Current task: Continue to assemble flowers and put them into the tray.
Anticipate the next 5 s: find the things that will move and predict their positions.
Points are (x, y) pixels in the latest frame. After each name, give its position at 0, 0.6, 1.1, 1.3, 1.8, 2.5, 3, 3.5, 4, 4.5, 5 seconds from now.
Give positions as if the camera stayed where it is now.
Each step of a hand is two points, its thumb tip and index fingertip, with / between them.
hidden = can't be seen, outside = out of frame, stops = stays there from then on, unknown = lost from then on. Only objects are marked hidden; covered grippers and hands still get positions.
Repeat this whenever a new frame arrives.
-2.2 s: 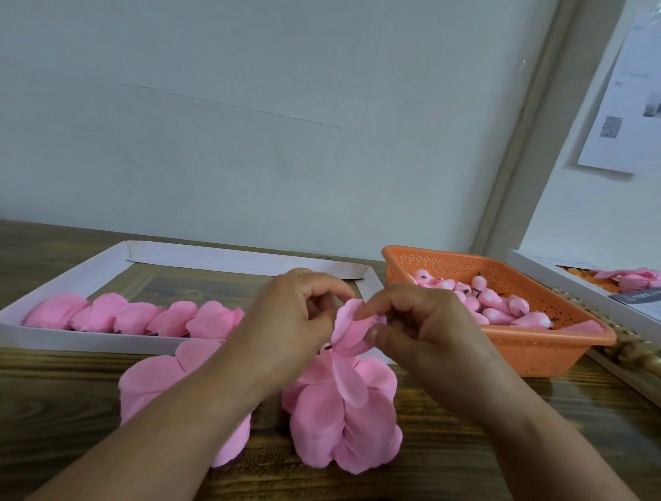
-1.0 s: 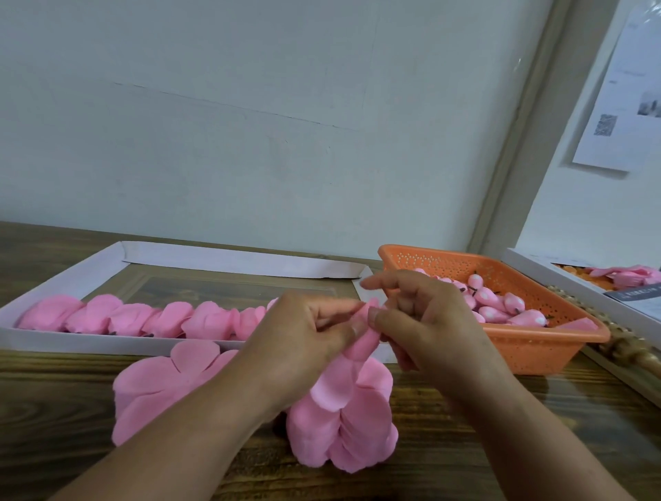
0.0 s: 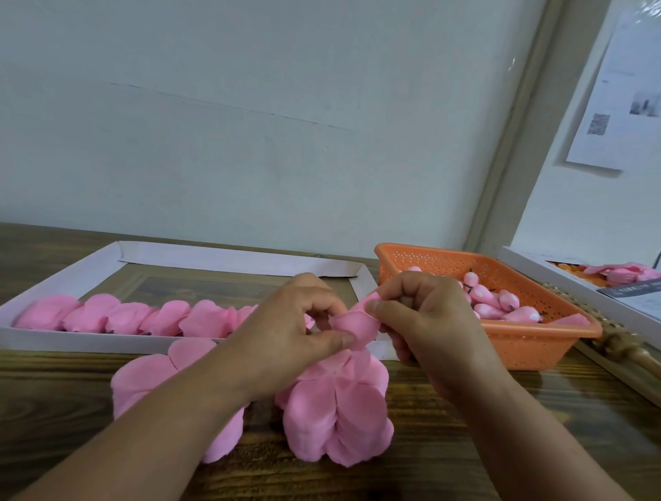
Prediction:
pink fabric flower: (354, 324) (356, 313) (356, 320) (359, 321) (340, 300) (357, 306) (352, 313) (351, 312) (356, 311) (352, 288) (361, 295)
left hand: (358, 337)/(355, 334) (354, 313)/(344, 322) (363, 320)/(364, 281) (370, 322)/(379, 301) (332, 285)/(350, 276) (357, 305)/(378, 305) (363, 310)/(370, 307) (365, 331)/(373, 315) (351, 274)/(376, 302) (345, 286)/(366, 289) (349, 291)/(373, 298)
right hand: (367, 303)/(371, 308) (373, 296)/(375, 304) (370, 304)/(371, 312) (363, 298)/(365, 312) (377, 338)/(348, 284) (355, 319)/(351, 315) (347, 318)/(356, 320) (349, 310)/(356, 313) (357, 302)/(365, 304) (413, 282)/(405, 262) (373, 316)/(381, 280)

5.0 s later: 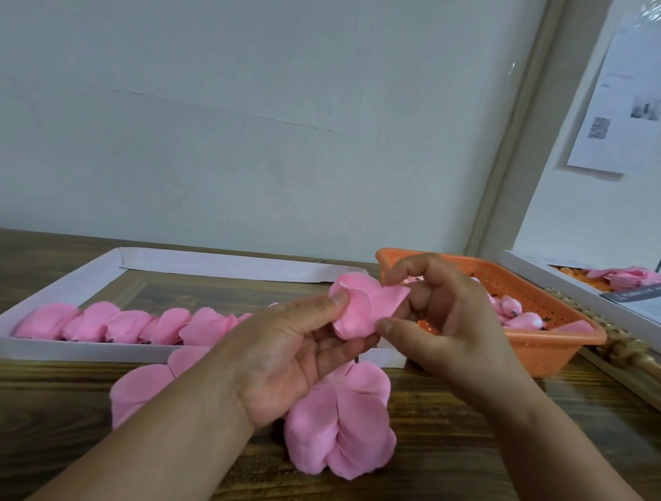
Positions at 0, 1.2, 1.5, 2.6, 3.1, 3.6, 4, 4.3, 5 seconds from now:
pink fabric flower: (362, 305) (358, 303) (364, 311) (381, 323) (384, 324) (384, 330) (387, 339) (382, 337) (364, 314)
left hand: (350, 301)/(374, 306) (348, 298)/(374, 309) (360, 310)/(390, 320) (365, 319)/(394, 343) (378, 367)/(418, 338) (378, 367)/(409, 328) (390, 342)/(403, 341) (407, 378)/(397, 340) (368, 330)/(386, 331)
right hand: (375, 326)/(383, 289) (390, 314)/(384, 305) (386, 305)/(385, 304) (383, 324)/(366, 307) (392, 320)/(391, 319) (372, 309)/(372, 309) (365, 308)/(377, 301) (367, 313)/(377, 309) (423, 291)/(411, 285)

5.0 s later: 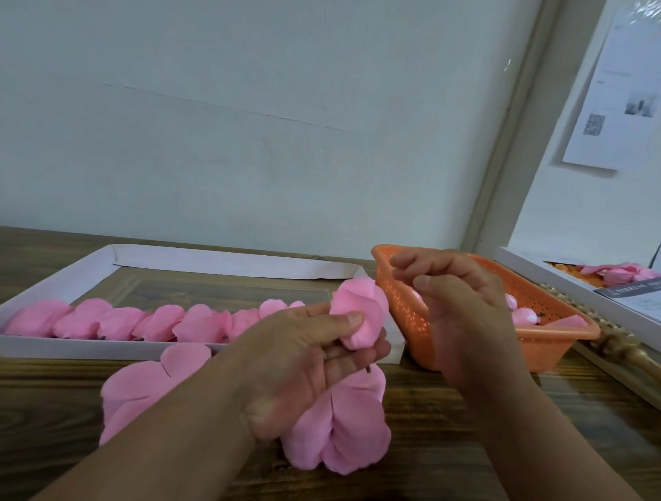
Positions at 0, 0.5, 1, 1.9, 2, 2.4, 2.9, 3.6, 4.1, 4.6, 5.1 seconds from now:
pink fabric flower: (359, 310) (349, 306) (354, 299) (347, 298) (349, 298) (343, 295) (345, 300) (320, 291) (333, 283) (303, 301) (297, 300)
left hand: (362, 326)/(381, 327) (353, 319)/(375, 310) (363, 308)/(392, 303) (360, 320)/(387, 318) (359, 313)/(384, 314) (353, 309)/(374, 306) (351, 305)/(371, 297) (335, 299)/(344, 288) (364, 295)/(383, 302) (353, 288)/(380, 298) (317, 265)/(339, 292)
right hand: (418, 286)/(406, 280) (357, 319)/(355, 294) (387, 306)/(379, 298) (349, 320)/(356, 317) (341, 316)/(359, 313) (343, 316)/(352, 312) (356, 291)/(355, 305) (316, 316)/(325, 300) (330, 295)/(338, 289) (308, 327)/(325, 303) (305, 326)/(311, 327)

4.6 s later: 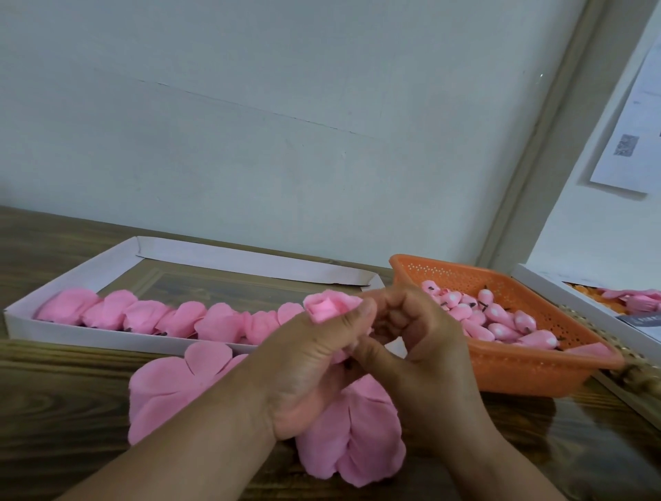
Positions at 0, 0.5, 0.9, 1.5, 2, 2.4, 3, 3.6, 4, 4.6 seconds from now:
pink fabric flower: hidden hidden hidden hidden (380, 278) (377, 322) (357, 338) hidden hidden (351, 345)
left hand: (382, 303)/(409, 315) (343, 276)/(366, 305) (362, 286)/(387, 302) (382, 284)/(376, 324) (350, 255)/(349, 288) (363, 292)/(351, 313) (359, 317)/(342, 326) (353, 324)/(336, 329) (350, 322)/(342, 318) (362, 307)/(360, 294)
right hand: (334, 338)/(353, 316) (330, 336)/(336, 337) (326, 349)/(333, 342) (336, 344)/(343, 356) (470, 276)/(485, 265) (470, 283)/(485, 271) (472, 286)/(487, 274) (524, 281)/(524, 276) (513, 290)/(513, 291) (463, 324)/(474, 309)

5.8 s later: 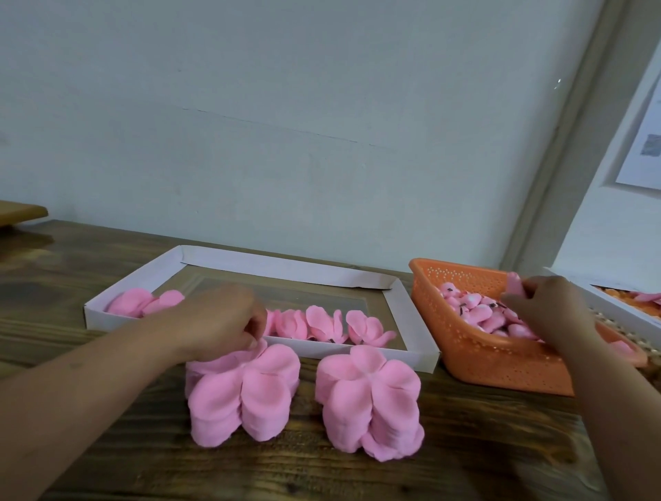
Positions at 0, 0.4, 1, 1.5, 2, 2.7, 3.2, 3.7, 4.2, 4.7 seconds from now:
pink five-petal fabric layer: (244, 369) (244, 369) (245, 365) (242, 349) (238, 317) (342, 313) (354, 322) (352, 317) (345, 324) (360, 336)
pink flower bud with stem: (514, 287) (511, 294) (514, 295) (514, 295) (517, 294) (384, 288) (386, 294) (378, 304) (363, 322) (368, 329)
left hand: (257, 334)/(257, 342) (259, 339)/(256, 350) (262, 332)/(244, 344) (246, 314)/(243, 319) (240, 281)/(244, 285) (313, 283)/(326, 284) (357, 308)/(361, 309) (335, 302)/(352, 306) (344, 312)/(348, 315) (349, 319)/(364, 328)
right hand: (507, 288)/(512, 307) (505, 295)/(509, 313) (506, 293)/(509, 312) (503, 295)/(507, 310) (506, 293)/(511, 301) (369, 306)/(369, 297) (376, 307)/(373, 305) (370, 317)/(363, 308) (365, 333)/(358, 335) (360, 340)/(373, 327)

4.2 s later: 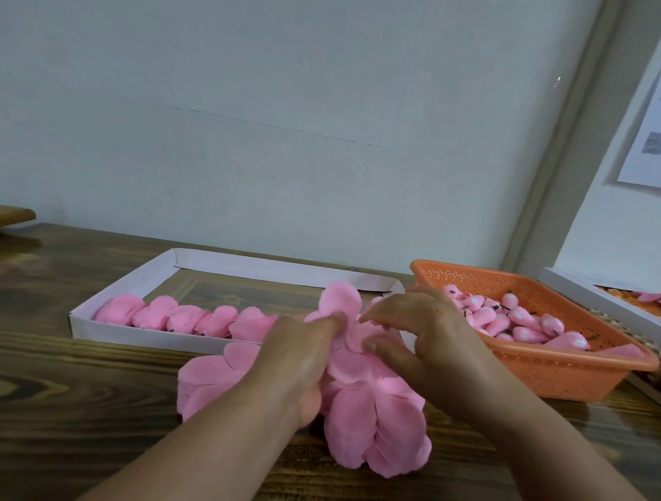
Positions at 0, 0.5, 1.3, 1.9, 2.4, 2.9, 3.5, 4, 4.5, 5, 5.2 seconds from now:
pink five-petal fabric layer: (349, 333) (365, 346) (366, 340) (347, 339) (340, 336) (355, 341) (360, 343) (366, 347) (375, 347) (379, 336) (373, 340)
pink flower bud with stem: (367, 329) (372, 336) (379, 314) (362, 319) (348, 326) (357, 324) (361, 320) (371, 321) (387, 320) (391, 317) (385, 319)
left hand: (345, 318)/(350, 321) (352, 325)/(367, 335) (374, 334)/(381, 316) (330, 305)/(340, 311) (333, 304)/(332, 304) (346, 308)/(374, 325) (353, 287)/(387, 322) (364, 327)/(379, 331) (339, 338)/(375, 333) (377, 342)/(379, 336) (374, 335)/(367, 332)
right hand: (369, 341)/(361, 343) (363, 349)/(378, 334) (375, 328)/(372, 312) (357, 328)/(346, 313) (341, 334)/(331, 313) (347, 330)/(342, 322) (353, 330)/(362, 318) (363, 325)/(370, 310) (390, 302)/(391, 315) (386, 302)/(393, 323) (376, 311)/(388, 328)

